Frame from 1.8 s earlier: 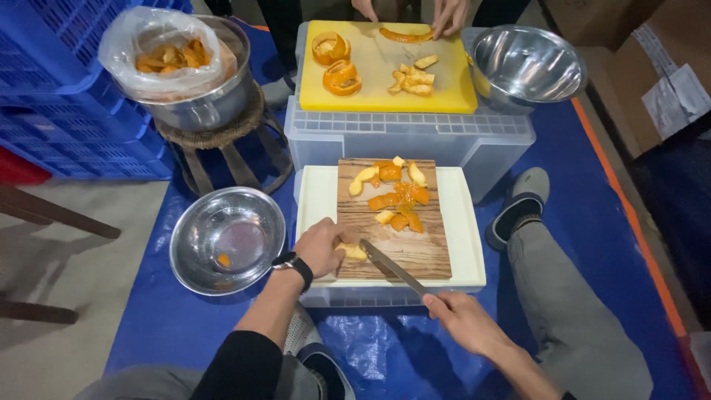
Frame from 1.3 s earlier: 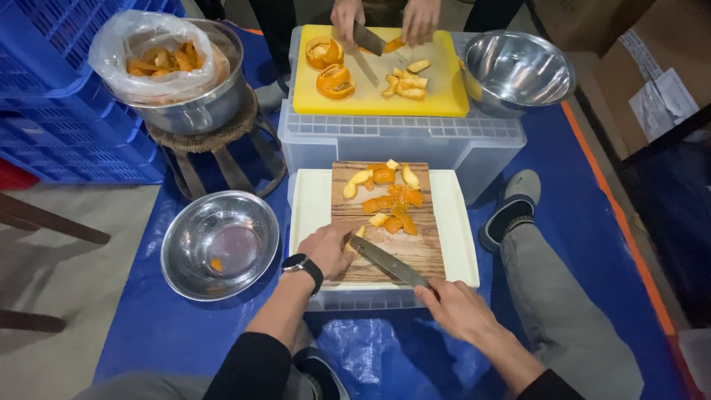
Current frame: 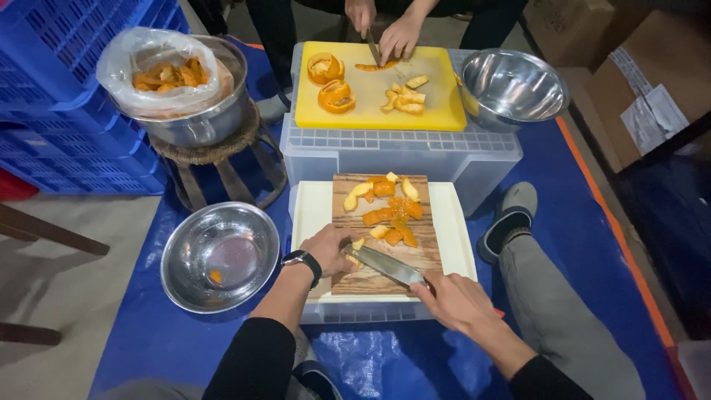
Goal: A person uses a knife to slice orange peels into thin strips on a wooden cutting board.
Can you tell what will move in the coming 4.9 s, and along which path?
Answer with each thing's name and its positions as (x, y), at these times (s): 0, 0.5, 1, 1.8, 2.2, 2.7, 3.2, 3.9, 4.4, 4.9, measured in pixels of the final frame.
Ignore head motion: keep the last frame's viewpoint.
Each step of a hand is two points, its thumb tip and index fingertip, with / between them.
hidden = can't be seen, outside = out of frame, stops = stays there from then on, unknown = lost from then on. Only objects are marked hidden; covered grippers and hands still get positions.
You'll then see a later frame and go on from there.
kitchen knife with red handle: (404, 273) (406, 272) (402, 267) (410, 266) (425, 274) (447, 286) (372, 265) (421, 252) (442, 248) (441, 245)
broad strip of orange peel: (351, 260) (354, 256) (354, 252) (373, 248) (373, 248) (373, 248) (373, 248) (369, 252) (424, 252) (419, 263)
narrow strip of orange peel: (408, 236) (408, 236) (408, 236) (408, 236) (408, 236) (408, 236) (408, 236) (408, 236) (408, 236) (375, 242)
pale chunk of orange pith: (379, 231) (379, 231) (379, 231) (379, 231) (379, 231) (329, 230) (282, 229) (208, 265) stops
small sliver of orange pith: (358, 243) (358, 243) (358, 243) (358, 243) (317, 238) (291, 234) (277, 232) (221, 262) stops
left hand: (355, 269)/(359, 240) (356, 258)/(356, 242) (354, 261)/(357, 233) (348, 239)/(354, 244) (367, 242)/(379, 236) (381, 238)/(384, 229) (285, 230)/(278, 228) (351, 248)/(368, 248) (433, 251)/(410, 249) (389, 198)/(390, 203)
right hand: (414, 284)/(429, 289) (413, 282)/(429, 289) (409, 276)/(425, 286) (417, 277)/(427, 301) (435, 292)/(455, 298) (455, 305)/(471, 326) (378, 283)/(396, 302) (427, 274)/(443, 298) (447, 273)/(452, 293) (447, 269)/(461, 294)

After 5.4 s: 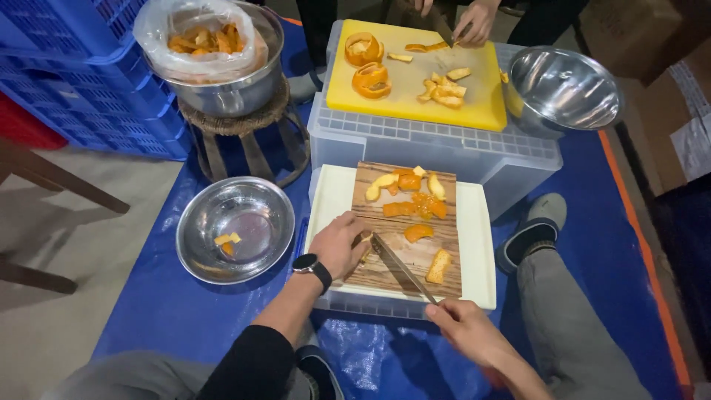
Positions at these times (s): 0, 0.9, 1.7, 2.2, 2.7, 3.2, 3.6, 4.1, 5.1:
kitchen knife with red handle: (416, 281) (413, 283) (411, 277) (413, 276) (412, 277) (410, 275) (408, 270) (414, 267) (413, 282)
narrow strip of orange peel: (364, 241) (366, 242) (360, 245) (362, 247) (360, 250) (363, 245) (363, 245) (365, 243) (375, 256)
left hand: (368, 242)/(369, 228) (357, 256)/(371, 234) (356, 259)/(375, 233) (357, 259)/(373, 234) (359, 259)/(372, 233) (365, 253)/(374, 233) (362, 253)/(374, 229) (361, 255)/(370, 223) (364, 249)/(363, 248)
right hand: (425, 306)/(444, 330) (427, 301)/(438, 309) (425, 294)/(444, 300) (421, 292)/(440, 300) (420, 295)/(439, 305) (417, 292)/(436, 304) (412, 284)/(430, 296) (420, 286)/(436, 302) (426, 300)/(436, 327)

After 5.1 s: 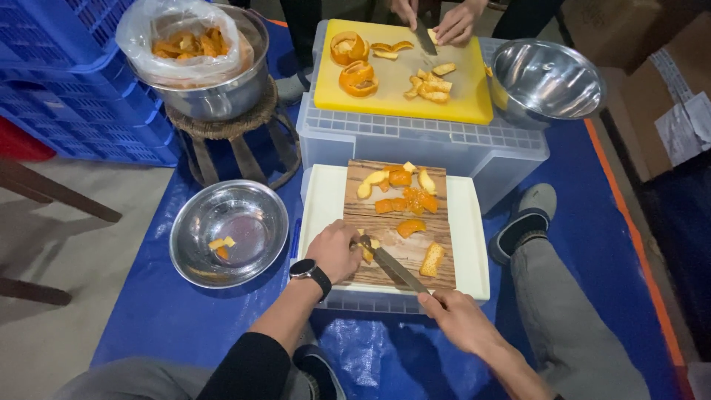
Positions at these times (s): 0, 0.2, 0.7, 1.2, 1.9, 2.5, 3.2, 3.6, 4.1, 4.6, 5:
kitchen knife with red handle: (407, 277) (410, 280) (412, 280) (409, 278) (406, 273) (408, 274) (407, 270) (415, 266) (415, 268) (449, 269) (468, 267)
left hand: (358, 247)/(357, 246) (364, 250)/(356, 241) (355, 260)/(365, 232) (360, 262)/(364, 232) (361, 260)/(363, 232) (367, 258)/(361, 236) (365, 262)/(365, 230) (366, 267)/(356, 215) (381, 234)/(365, 233) (369, 217)/(369, 229) (370, 252)/(360, 238)
right hand: (420, 294)/(431, 320) (424, 297)/(440, 322) (429, 300)/(441, 304) (422, 295)/(438, 300) (415, 291)/(435, 298) (418, 292)/(435, 293) (413, 284)/(434, 294) (423, 283)/(440, 290) (420, 287)/(443, 292) (462, 293)/(484, 305) (480, 292)/(502, 319)

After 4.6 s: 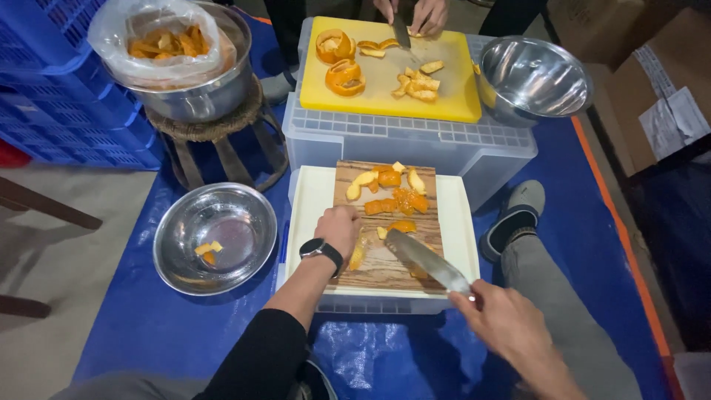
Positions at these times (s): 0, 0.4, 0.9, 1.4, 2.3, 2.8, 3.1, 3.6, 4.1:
kitchen knife with red handle: (440, 270) (459, 267) (468, 271) (468, 265) (437, 259) (443, 255) (408, 275) (397, 284) (397, 286)
narrow strip of orange peel: (357, 256) (367, 256) (406, 248) stops
curved piece of orange peel: (402, 227) (402, 227) (402, 227) (402, 227) (402, 227) (397, 222) (358, 237) (354, 246) (352, 247)
left hand: (358, 219)/(358, 230) (360, 254)/(349, 240) (406, 262)/(389, 263) (372, 226)/(378, 225) (336, 208)/(344, 209) (391, 216)/(394, 220) (345, 236)/(349, 232) (352, 255)/(358, 234) (348, 263)/(358, 235)
right hand: (453, 294)/(475, 305) (470, 293)/(493, 318) (479, 297)/(501, 324) (479, 295)/(502, 323) (447, 283)/(457, 314) (453, 279)/(459, 311) (425, 297)/(428, 326) (415, 306)/(423, 333) (408, 306)/(426, 323)

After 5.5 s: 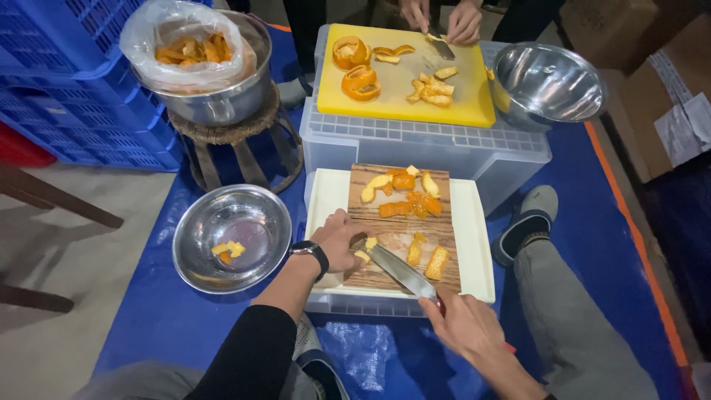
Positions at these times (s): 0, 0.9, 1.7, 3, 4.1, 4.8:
kitchen knife with red handle: (412, 280) (426, 271) (419, 291) (412, 279) stops
left hand: (365, 263)/(372, 234) (366, 264)/(372, 239) (365, 249)/(360, 254) (367, 260)/(369, 234) stops
right hand: (424, 300)/(440, 307) (437, 291)/(442, 295) (430, 312)/(446, 336) (421, 296)/(440, 302) stops

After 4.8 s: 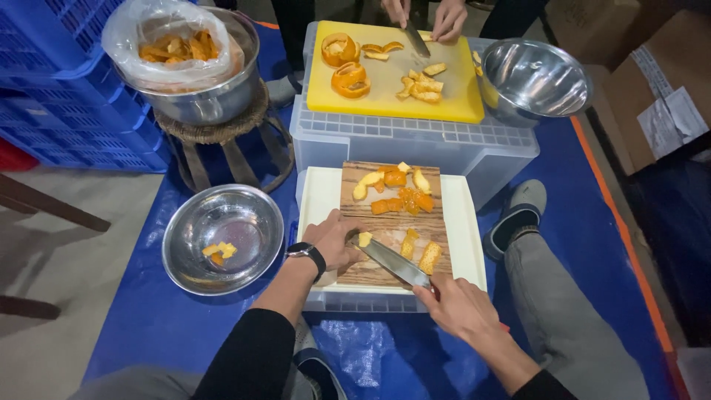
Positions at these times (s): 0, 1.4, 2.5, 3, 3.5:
kitchen knife with red handle: (408, 272) (416, 265) (453, 257) (460, 258) (451, 264)
curved piece of orange peel: (361, 243) (366, 232) (377, 237) (404, 250) (404, 250)
left hand: (365, 256)/(364, 229) (375, 234)/(360, 217) (375, 245)/(370, 245) (395, 223)/(375, 205) (362, 212)/(365, 210)
right hand: (416, 287)/(436, 295) (423, 285)/(444, 297) (462, 277)/(481, 302) (466, 278)/(487, 303) (457, 287)/(480, 310)

